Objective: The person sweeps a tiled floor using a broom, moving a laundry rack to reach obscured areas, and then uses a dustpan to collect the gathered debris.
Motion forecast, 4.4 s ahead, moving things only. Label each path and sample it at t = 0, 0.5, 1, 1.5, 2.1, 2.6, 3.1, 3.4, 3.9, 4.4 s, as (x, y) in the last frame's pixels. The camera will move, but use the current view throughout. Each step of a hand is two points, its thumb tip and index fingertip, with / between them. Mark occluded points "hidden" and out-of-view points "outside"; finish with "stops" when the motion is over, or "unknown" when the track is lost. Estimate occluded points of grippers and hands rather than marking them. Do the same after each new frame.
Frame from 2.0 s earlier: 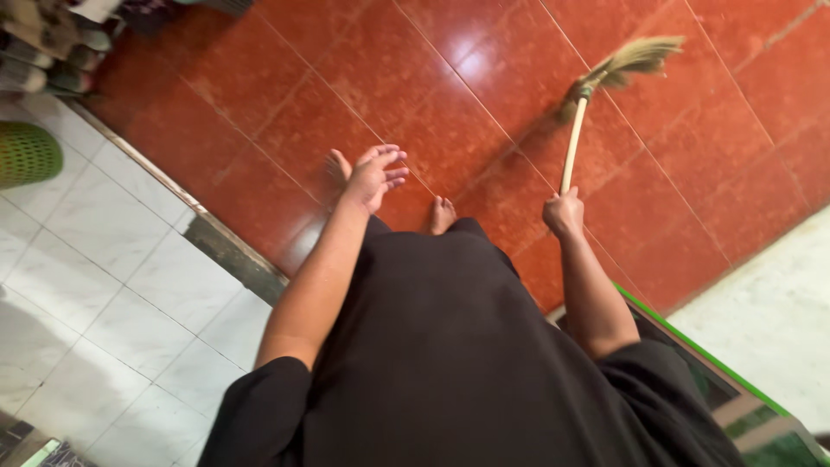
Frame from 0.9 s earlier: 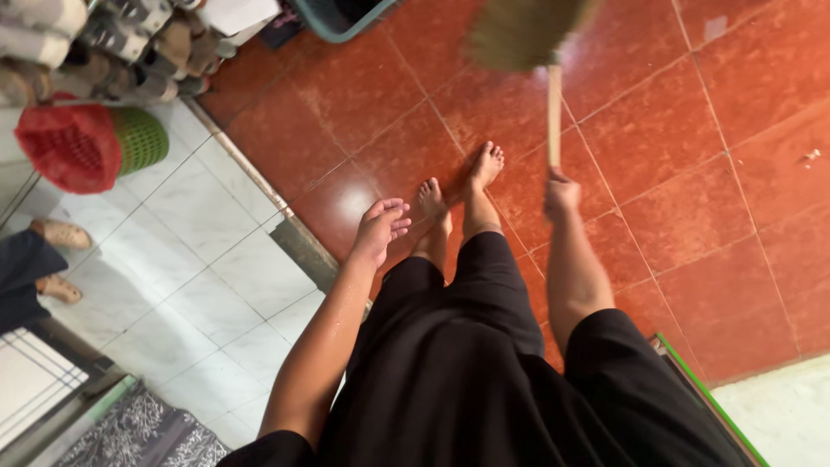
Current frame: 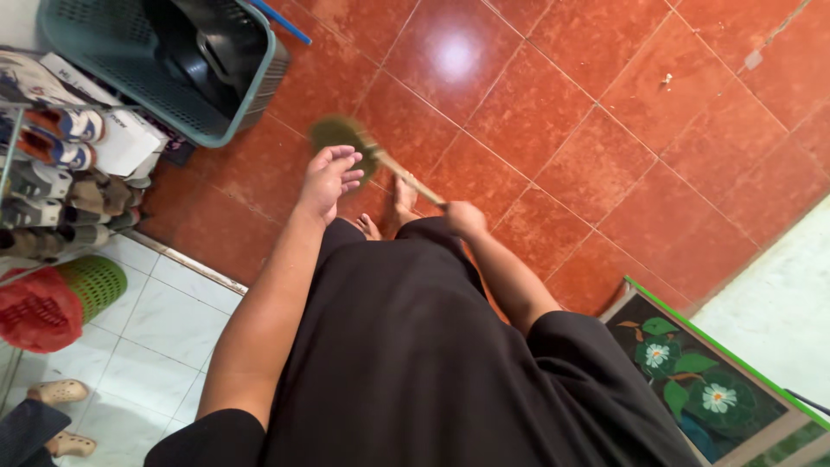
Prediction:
straw broom with wooden handle: (385, 160) (544, 84) outside outside outside outside outside outside outside (686, 43)
left hand: (349, 159)/(351, 152) (351, 112)/(355, 105) (279, 14)/(284, 13) (294, 7)/(299, 8) outside outside outside outside outside outside
right hand: (449, 216)/(441, 205) (522, 172)/(532, 167) outside (453, 87)/(453, 77) (401, 42)/(408, 23) outside (536, 9)/(542, 6) (554, 36)/(577, 35) (465, 67)/(456, 67) (666, 110)/(663, 115)

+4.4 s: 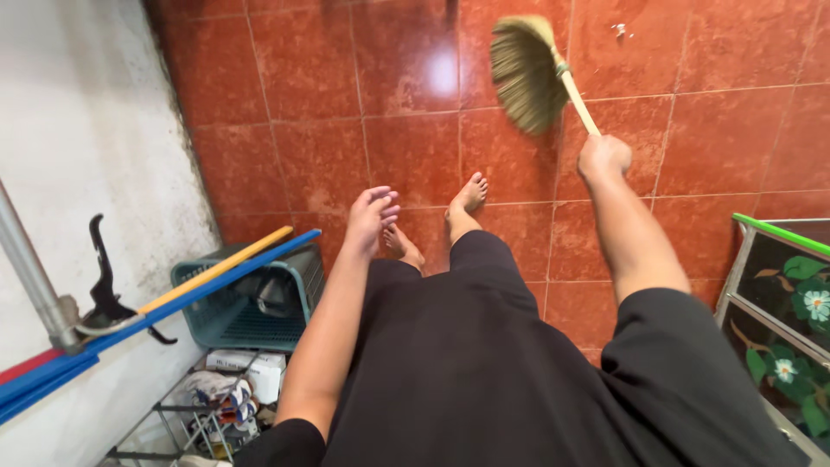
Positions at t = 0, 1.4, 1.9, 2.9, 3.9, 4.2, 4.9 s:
straw broom with wooden handle: (567, 80) (626, 41) (752, 25) (760, 97) (798, 340) (798, 241) outside
left hand: (386, 197)/(388, 189) (516, 54)/(518, 52) (665, 119)/(664, 116) (786, 32)/(779, 34) outside outside outside
right hand: (591, 145)/(595, 144) (571, 108)/(566, 111) (662, 195)/(670, 191) (704, 154)/(697, 156) (751, 381)/(742, 382) (765, 273)/(755, 276) outside

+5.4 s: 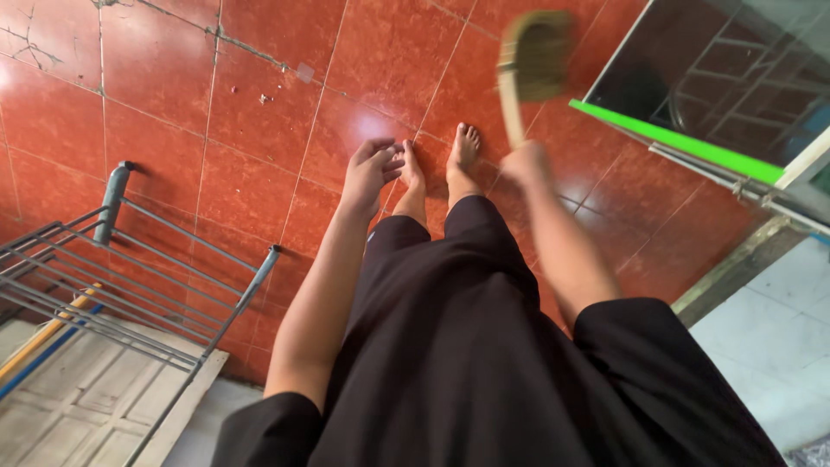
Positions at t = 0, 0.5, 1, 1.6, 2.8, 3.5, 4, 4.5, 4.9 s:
straw broom with wooden handle: (507, 82) (344, 65) outside (190, 91) (109, 87) (262, 268) (270, 242) (54, 172) (257, 270)
left hand: (388, 149)/(392, 138) (422, 121)/(425, 111) (407, 54)/(413, 47) (209, 156)/(211, 148) (220, 184)/(223, 180) (219, 243)/(218, 237) (283, 270)/(287, 262) (216, 262)/(220, 254) (225, 266)/(230, 259)
right hand: (513, 163)/(519, 157) (475, 140)/(474, 131) (623, 76)/(632, 76) (289, 91)/(295, 84) outside (209, 159)/(221, 183) (238, 185)/(240, 174) (97, 121)/(89, 120) (195, 177)/(213, 191)

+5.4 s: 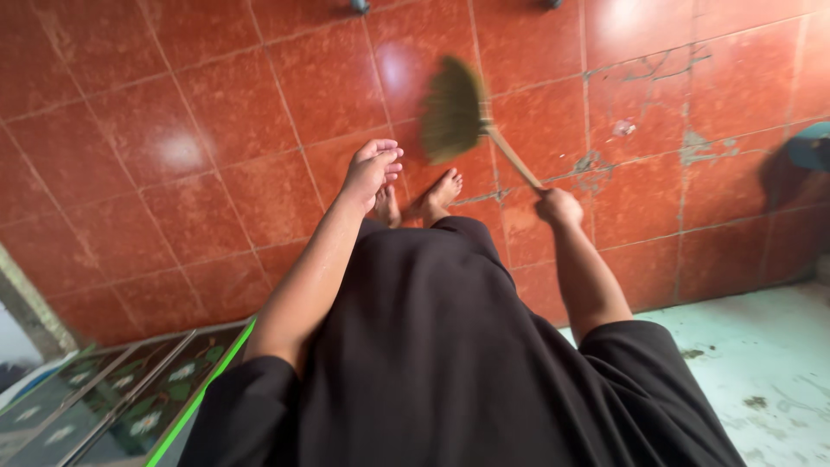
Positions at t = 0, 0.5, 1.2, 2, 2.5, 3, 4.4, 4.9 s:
straw broom with wooden handle: (493, 132) (618, 86) outside stops
gray metal laundry rack: (417, 98) (417, 98) outside outside outside outside outside outside
left hand: (393, 151)/(395, 145) (489, 20)/(491, 6) outside outside outside outside outside outside
right hand: (542, 203)/(539, 190) (601, 114)/(610, 114) outside outside outside outside outside outside

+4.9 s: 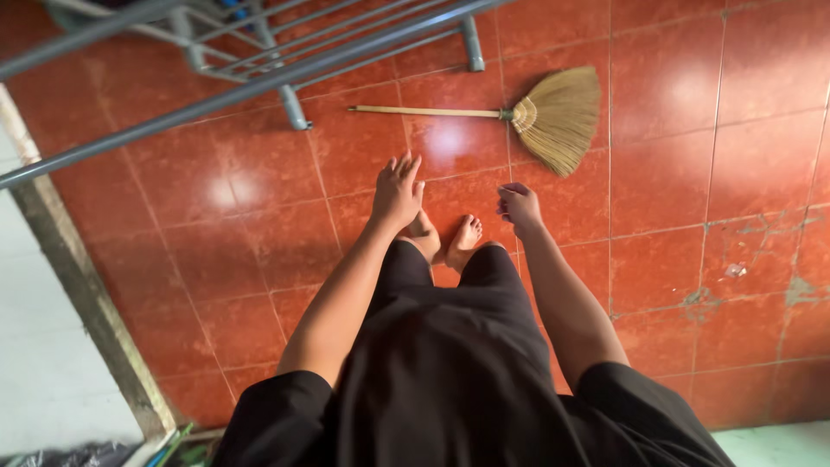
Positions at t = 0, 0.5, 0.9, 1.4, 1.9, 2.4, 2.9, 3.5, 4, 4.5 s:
straw broom with wooden handle: (493, 114) (493, 114) (492, 126) (572, 126) (649, 93) outside outside (729, 183) (516, 141) (701, 252)
left hand: (421, 184)/(417, 155) (448, 141)/(448, 137) (441, 130)/(444, 120) (521, 149)/(517, 147) (674, 163)/(660, 166) (623, 103)/(612, 95) (511, 84)/(502, 84) (585, 100)/(578, 100) (581, 145)/(573, 139) (614, 177)/(607, 170)
right hand: (501, 189)/(500, 189) (470, 155)/(468, 159) (450, 153)/(449, 154) (469, 179)/(472, 173) (585, 274)/(580, 264) (645, 223)/(647, 221) (569, 82)/(564, 72) (709, 255)/(720, 250) (594, 216)/(584, 213) (693, 313)/(692, 315)

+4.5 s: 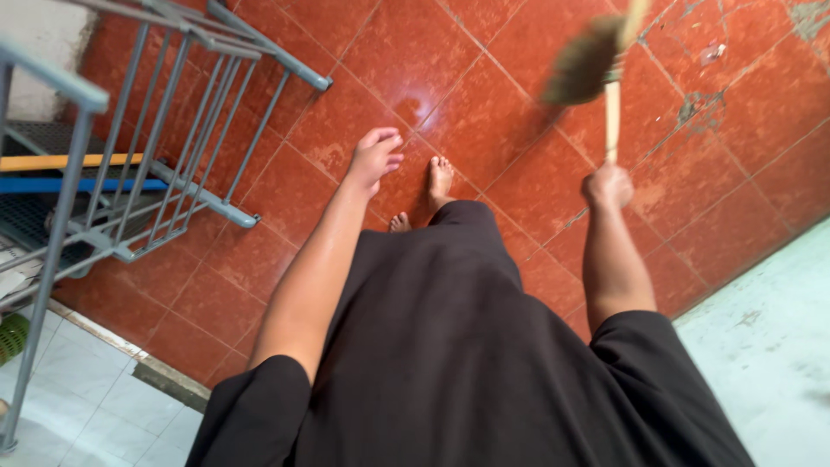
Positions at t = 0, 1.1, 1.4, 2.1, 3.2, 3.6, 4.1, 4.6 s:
straw broom with wooden handle: (612, 88) (589, 158) (669, 128) (358, 45) outside outside outside outside
left hand: (396, 139)/(396, 132) (418, 215)/(419, 207) (479, 187)/(478, 181) (416, 53)/(417, 50) outside outside outside outside
right hand: (598, 172)/(605, 171) (613, 220)/(616, 220) (654, 198)/(661, 198) (468, 104)/(457, 84) outside outside outside (604, 65)/(599, 76)

